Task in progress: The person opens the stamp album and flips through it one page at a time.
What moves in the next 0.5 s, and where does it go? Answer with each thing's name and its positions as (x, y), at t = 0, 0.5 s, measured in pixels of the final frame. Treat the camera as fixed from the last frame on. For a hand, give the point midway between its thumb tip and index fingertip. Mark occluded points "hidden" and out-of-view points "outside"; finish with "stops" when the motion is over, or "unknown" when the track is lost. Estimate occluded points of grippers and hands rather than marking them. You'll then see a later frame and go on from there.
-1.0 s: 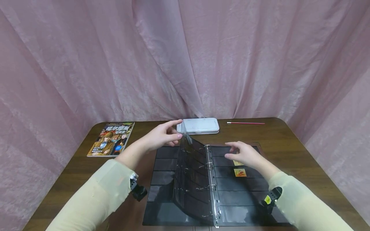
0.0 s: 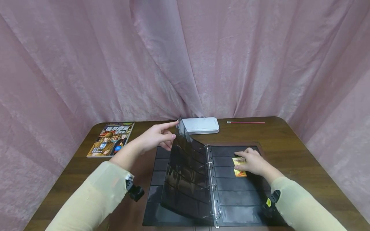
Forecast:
left hand: (176, 129) (169, 132)

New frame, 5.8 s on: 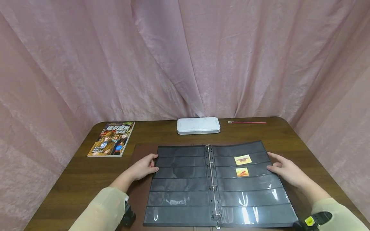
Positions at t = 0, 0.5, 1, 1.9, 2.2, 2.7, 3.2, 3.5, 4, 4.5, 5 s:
black album page with two yellow stamps: (250, 182) (251, 179) (250, 176) (247, 172) (244, 170) (239, 167) (230, 166) (225, 167) (215, 169) (206, 172) (203, 175)
left hand: (157, 161) (158, 161) (157, 161) (157, 161) (157, 161) (157, 161) (157, 161) (158, 160) (161, 146) (166, 138) (172, 127)
right hand: (264, 159) (265, 152) (263, 145) (255, 138) (250, 135) (242, 129) (227, 125) (220, 126) (207, 128) (199, 130) (192, 131)

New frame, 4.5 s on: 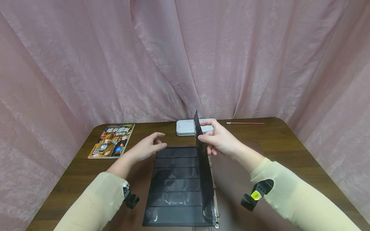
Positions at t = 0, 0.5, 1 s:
left hand: (165, 139) (170, 128) (178, 123)
right hand: (197, 131) (190, 132) (185, 131)

